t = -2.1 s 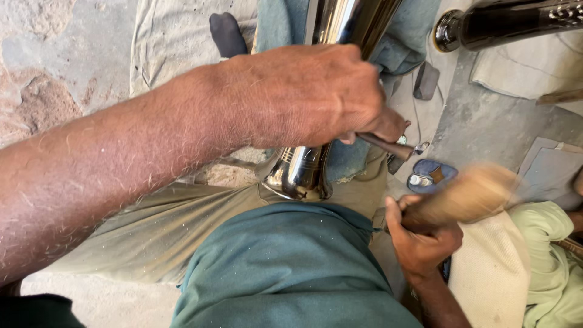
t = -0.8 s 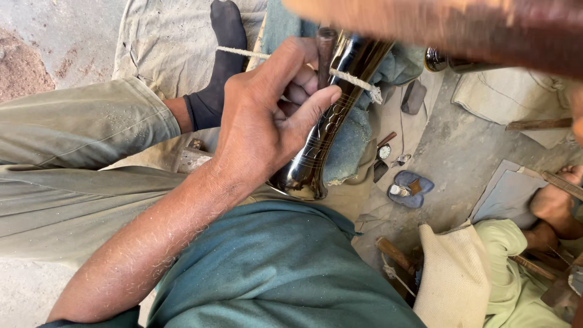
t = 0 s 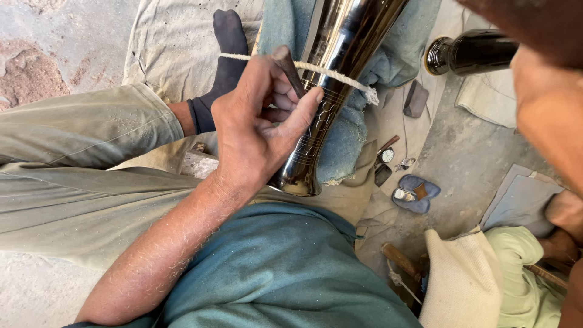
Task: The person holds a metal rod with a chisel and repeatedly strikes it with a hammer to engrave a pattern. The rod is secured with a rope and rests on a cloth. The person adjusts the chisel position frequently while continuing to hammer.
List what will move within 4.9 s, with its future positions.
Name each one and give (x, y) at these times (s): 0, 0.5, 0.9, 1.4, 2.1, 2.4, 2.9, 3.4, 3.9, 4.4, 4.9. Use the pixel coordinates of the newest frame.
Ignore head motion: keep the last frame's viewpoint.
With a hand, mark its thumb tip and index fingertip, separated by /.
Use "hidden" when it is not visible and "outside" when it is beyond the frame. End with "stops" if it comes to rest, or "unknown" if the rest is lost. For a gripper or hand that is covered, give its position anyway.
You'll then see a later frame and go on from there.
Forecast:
metal chisel: (293, 77) (334, 80) (361, 95) (371, 140) (361, 166) (329, 82) (286, 85) (322, 87) (358, 106) (363, 139) (352, 88)
wooden mallet stick: (539, 23) (470, 59) (516, 140) (454, 176) (408, 196) (501, 178) (508, 40) (475, 51) (501, 154) (461, 197) (434, 222)
left hand: (317, 93)/(291, 83) (335, 109)/(327, 72) (352, 117)/(370, 79) (351, 140)/(389, 126) (359, 135)/(371, 149) (335, 111)/(338, 71) (311, 104)/(286, 93) (330, 116)/(316, 89) (344, 129)/(362, 94) (345, 148)/(380, 130) (366, 115)/(387, 86)
right hand: (507, 95)/(516, 82) (491, 110)/(498, 94) (473, 152)/(488, 135) (394, 187)/(410, 184) (409, 183)/(427, 190) (426, 167)/(459, 168) (497, 105)/(502, 92) (488, 103)/(486, 97) (457, 163)/(469, 159) (404, 184)/(414, 186) (356, 199)/(373, 201)

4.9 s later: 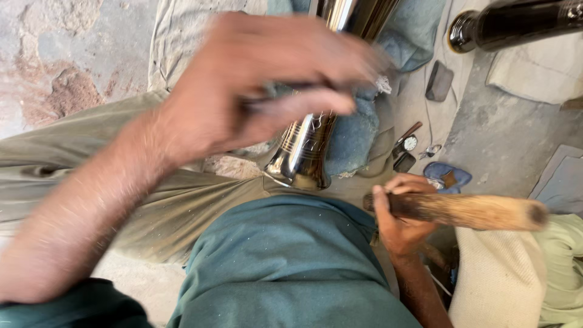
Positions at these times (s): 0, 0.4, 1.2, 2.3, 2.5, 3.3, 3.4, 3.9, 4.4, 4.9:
metal chisel: (342, 80) (269, 81) (379, 122) (306, 80) (297, 82) (331, 85) (338, 83) (369, 118) (386, 119) (384, 124)
wooden mallet stick: (455, 210) (301, 218) (550, 182) outside outside (471, 45) outside outside (498, 157) (547, 174)
left hand: (358, 105)/(377, 75) (283, 88)/(274, 69) (362, 140)/(415, 109) (323, 97)/(302, 91) (319, 95)/(297, 89) (337, 113)/(327, 68) (343, 113)/(340, 62) (355, 140)/(398, 102) (367, 141)/(416, 108) (364, 139)/(408, 116)
right hand: (373, 188)/(389, 191) (334, 195)/(334, 177) (435, 215)/(461, 205) (582, 144)/outside (571, 66)/(582, 63) (539, 57)/(555, 47) (545, 78)/(562, 69) (503, 168)/(519, 158) (448, 184)/(469, 174) (465, 168)/(484, 166)

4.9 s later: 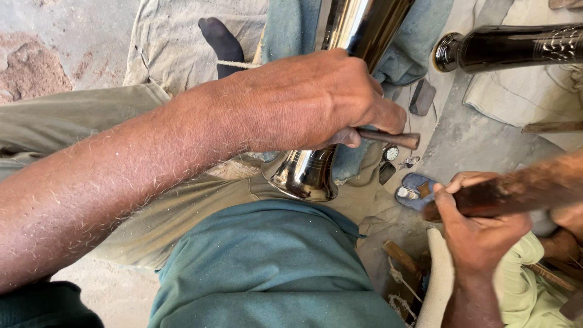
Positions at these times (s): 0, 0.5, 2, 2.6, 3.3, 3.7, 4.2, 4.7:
metal chisel: (380, 137) (364, 106) (346, 97) (370, 131) (376, 127) (367, 134) (368, 108) (306, 93)
wooden mallet stick: (515, 193) (543, 142) (476, 64) (494, 171) (444, 148) (465, 166) (493, 153) (508, 164)
left hand: (359, 150)/(404, 131) (349, 135)/(366, 93) (346, 127)/(343, 84) (356, 151)/(387, 119) (358, 138)/(404, 115) (349, 136)/(384, 124) (362, 128)/(379, 99) (329, 105)/(301, 97)
right hand: (443, 183)/(461, 182) (486, 157)/(496, 139) (495, 109)/(505, 98) (433, 174)/(449, 173) (395, 181)/(411, 173) (398, 178)/(416, 171) (442, 152)/(457, 147) (474, 131)/(483, 125)

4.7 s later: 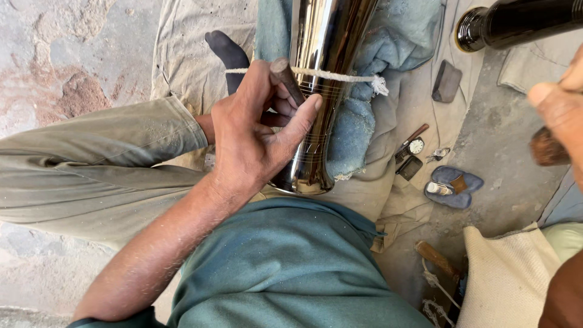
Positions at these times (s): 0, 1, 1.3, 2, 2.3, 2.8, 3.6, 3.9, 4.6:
metal chisel: (292, 87) (336, 92) (355, 94) (362, 128) (344, 84) (331, 68) (300, 78) (313, 70) (340, 69)
wooden mallet stick: (552, 146) (531, 61) (444, 85) (490, 152) (492, 175) (564, 38) outside (543, 50) (460, 52)
left hand: (318, 97)/(288, 92) (339, 115)/(331, 83) (347, 119)/(357, 85) (337, 138)/(363, 122) (357, 109)/(373, 65) (331, 99)/(327, 52) (324, 92)/(298, 84) (331, 95)/(302, 82) (339, 96)/(333, 64)
right hand: (505, 111)/(515, 102) (500, 104)/(505, 86) (475, 128)/(481, 115) (419, 168)/(436, 166) (440, 161)/(459, 169) (493, 64)/(509, 42) (528, 62)/(540, 53) (521, 74)/(528, 79) (492, 90)/(487, 77)

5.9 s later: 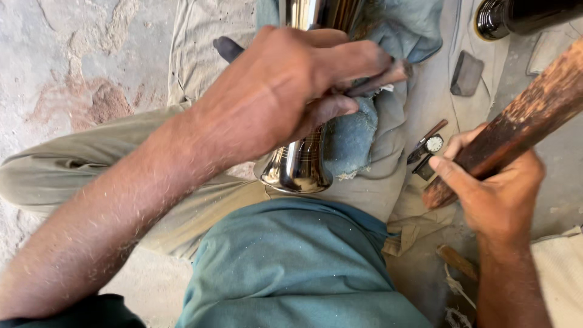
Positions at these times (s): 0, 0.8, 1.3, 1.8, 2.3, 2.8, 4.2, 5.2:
metal chisel: (368, 86) (374, 124) (370, 105) (355, 71) (292, 57) (303, 60) (304, 48) (332, 46)
wooden mallet stick: (515, 126) (471, 176) (445, 131) (474, 71) outside outside outside (456, 7)
left hand: (365, 108)/(379, 75) (361, 117)/(401, 120) (356, 111)/(400, 85) (349, 96)/(353, 62) (318, 74)/(285, 68) (319, 83)/(303, 45) (325, 73)/(290, 62) (337, 81)/(318, 53)
right hand: (437, 157)/(454, 151) (411, 166)/(419, 169) (429, 156)/(448, 145) (498, 130)/(515, 121) (581, 63)/outside outside outside (529, 39)/outside

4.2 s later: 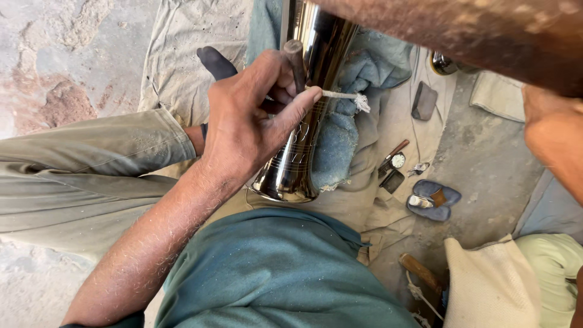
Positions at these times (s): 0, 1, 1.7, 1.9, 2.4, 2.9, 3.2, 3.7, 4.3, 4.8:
metal chisel: (298, 73) (324, 74) (352, 99) (367, 125) (371, 144) (369, 117) (362, 96) (331, 79) (366, 100) (370, 139)
wooden mallet stick: (483, 35) (417, 53) (500, 128) (478, 181) (450, 214) (490, 194) (525, 120) (512, 106) (533, 176) (521, 244)
left hand: (314, 96)/(285, 84) (325, 103)/(312, 79) (353, 112)/(381, 81) (345, 120)/(374, 112) (373, 119)/(368, 129) (350, 119)/(390, 92) (341, 114)/(376, 73) (332, 105)/(328, 67) (344, 120)/(381, 76) (349, 130)/(400, 124)
right hand: (529, 95)/(537, 66) (469, 83)/(480, 45) (443, 139)/(475, 116) (400, 188)/(430, 165) (375, 209)/(388, 209) (417, 185)/(433, 188) (451, 156)/(466, 158) (522, 154)/(538, 149) (444, 203)/(473, 189) (411, 225)/(438, 222)

